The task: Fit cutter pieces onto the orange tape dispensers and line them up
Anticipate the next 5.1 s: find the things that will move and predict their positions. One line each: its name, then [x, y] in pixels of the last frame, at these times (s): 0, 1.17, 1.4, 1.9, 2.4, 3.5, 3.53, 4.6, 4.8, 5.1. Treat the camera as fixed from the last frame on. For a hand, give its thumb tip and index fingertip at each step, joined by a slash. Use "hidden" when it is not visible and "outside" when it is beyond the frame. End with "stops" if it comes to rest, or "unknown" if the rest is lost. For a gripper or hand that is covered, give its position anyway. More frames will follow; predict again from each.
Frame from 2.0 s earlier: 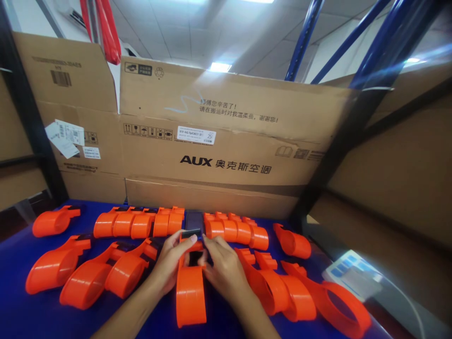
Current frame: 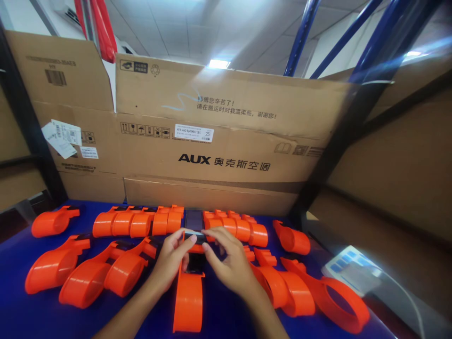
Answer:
orange tape dispenser: [188, 297] [187, 298] [187, 298] [183, 295] [154, 276] [264, 206] [268, 208] [274, 239] stops
orange tape dispenser: [294, 240] [294, 240] [294, 240] [294, 240] [294, 240] hidden hidden [295, 241] [294, 240] [292, 229]
metal cutter blade: hidden hidden [194, 233] [199, 232] [185, 261] hidden hidden hidden hidden hidden
right hand: [208, 242]/[202, 232] [209, 235]/[204, 233] [204, 235]/[202, 231] [207, 233]/[206, 235] [194, 255]/[194, 261] [263, 209]/[270, 198] [267, 207]/[275, 198] [291, 216]/[294, 216] [287, 223]/[295, 225] [290, 220]/[295, 222]

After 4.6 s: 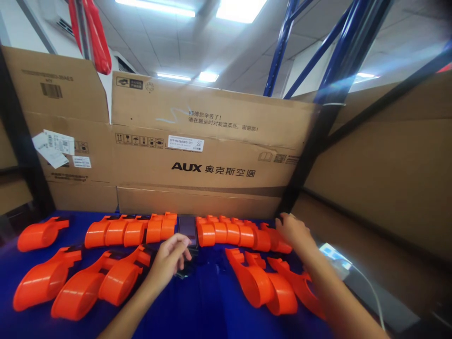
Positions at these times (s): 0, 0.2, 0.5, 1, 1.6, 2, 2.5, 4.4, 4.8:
orange tape dispenser: [280, 241] [279, 240] [277, 230] [255, 206] [189, 267] [185, 280] [190, 282] [144, 271] [163, 274]
dark plastic cutter guard: hidden hidden hidden [247, 178] [188, 220] [189, 229] [190, 231] [159, 216] [173, 221]
left hand: [188, 238]/[191, 243] [189, 239]/[192, 244] [190, 240]/[192, 246] [190, 241]/[192, 238] [180, 235]/[182, 227] [183, 234]/[186, 232] [186, 237]/[185, 231] [142, 215]/[155, 225] unknown
right hand: [275, 217]/[278, 218] [272, 224]/[279, 226] [274, 221]/[278, 223] [256, 206]/[263, 197] [204, 223]/[200, 222] [198, 245]/[194, 239] [198, 248]/[194, 245] [169, 271]/[162, 269] [181, 247]/[175, 254]

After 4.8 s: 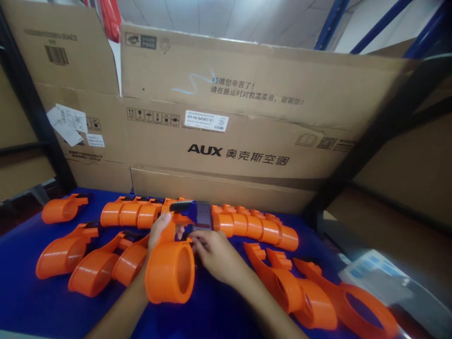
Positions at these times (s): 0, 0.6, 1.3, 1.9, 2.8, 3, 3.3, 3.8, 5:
orange tape dispenser: [176, 266] [204, 273] [203, 280] [204, 280] [200, 282] [204, 285] [205, 288] [196, 286] [184, 269]
dark plastic cutter guard: [189, 210] [211, 219] [207, 224] [204, 224] [201, 222] [206, 230] [205, 231] [200, 228] [212, 232]
right hand: [196, 239]/[190, 245] [220, 232]/[218, 217] [220, 238]/[218, 216] [218, 240]/[212, 218] [217, 243]/[210, 223] [216, 243]/[213, 228] [220, 242]/[214, 234] [230, 235]/[228, 238] [220, 235]/[217, 227]

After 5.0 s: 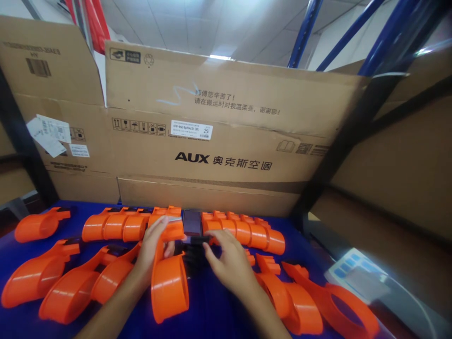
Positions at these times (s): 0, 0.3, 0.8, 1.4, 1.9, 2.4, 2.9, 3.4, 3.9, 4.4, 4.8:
orange tape dispenser: [169, 282] [174, 289] [182, 297] [186, 302] [153, 283] [159, 286] [194, 256] [300, 226] [299, 248] stops
orange tape dispenser: [343, 308] [343, 308] [343, 308] [343, 308] [343, 308] [343, 308] [343, 308] [343, 308] [343, 308] [360, 321] [358, 280]
dark plastic cutter guard: [200, 240] [193, 249] hidden hidden hidden hidden hidden hidden hidden hidden hidden
metal cutter blade: [174, 218] [178, 223] [185, 229] [194, 236] [205, 242] hidden hidden hidden hidden hidden hidden
left hand: [170, 217]/[180, 235] [175, 220]/[181, 232] [185, 229]/[187, 229] [194, 238]/[192, 238] [163, 213]/[169, 219] [165, 214]/[170, 221] [167, 218]/[171, 213] [173, 223]/[183, 222] [174, 223]/[182, 221] [182, 227]/[187, 226] [192, 240]/[199, 235]
right hand: [207, 242]/[205, 235] [200, 249]/[198, 246] [206, 238]/[200, 234] [203, 236]/[203, 241] [208, 239]/[208, 243] [188, 266]/[183, 272] [196, 275]/[204, 234] [298, 217]/[309, 221] [302, 246]/[312, 245] [350, 287]/[355, 287] [325, 248]/[327, 234]

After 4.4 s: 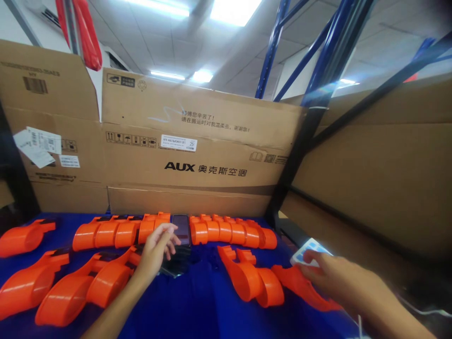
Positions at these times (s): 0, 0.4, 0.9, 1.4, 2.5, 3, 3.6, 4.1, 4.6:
orange tape dispenser: [305, 285] [281, 240] [180, 256] [183, 273] [182, 274] [147, 264] [149, 266] [174, 272] [178, 283]
dark plastic cutter guard: hidden [250, 207] [171, 214] [180, 223] [180, 224] [161, 213] [161, 213] [178, 221] [178, 231]
left hand: [172, 228]/[177, 228] [182, 238]/[187, 234] [168, 227]/[175, 225] [178, 233]/[178, 224] [178, 232]/[179, 222] [150, 219]/[153, 229] [149, 217]/[152, 219] [174, 227]/[172, 219] [181, 232]/[179, 229]
right hand: [301, 263]/[305, 264] [270, 227]/[275, 220] [189, 238]/[186, 233] [187, 233]/[190, 244] [191, 235]/[188, 246] [177, 245]/[172, 238] [168, 244]/[163, 242] [185, 234]/[186, 219] [188, 241]/[184, 229]

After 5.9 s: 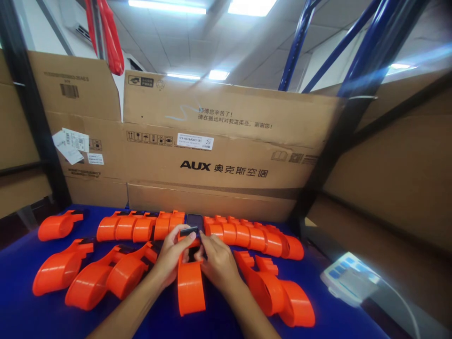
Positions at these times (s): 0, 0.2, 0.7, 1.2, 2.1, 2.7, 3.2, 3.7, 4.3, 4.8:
orange tape dispenser: [191, 284] [189, 283] [193, 292] [188, 290] [188, 293] [166, 277] [174, 286] [188, 300] [165, 285] [161, 276]
dark plastic cutter guard: [189, 232] [188, 230] [193, 235] [190, 234] [193, 237] [205, 243] hidden hidden hidden hidden
metal cutter blade: hidden hidden hidden hidden hidden [175, 220] [183, 226] [199, 238] [209, 230] hidden
left hand: [195, 232]/[192, 230] [195, 232]/[192, 228] [196, 234]/[195, 234] [193, 232]/[192, 229] [195, 232]/[196, 235] [166, 214]/[182, 228] [174, 219]/[184, 225] [195, 236]/[195, 233] [176, 219]/[179, 224] [166, 212]/[170, 220]
right hand: [205, 245]/[197, 229] [204, 245]/[197, 230] [204, 245]/[200, 240] [222, 234]/[219, 239] [213, 236]/[210, 232] [212, 248]/[210, 244] [208, 256]/[208, 256] [204, 238]/[203, 241] [216, 232]/[215, 237] [188, 263]/[186, 269]

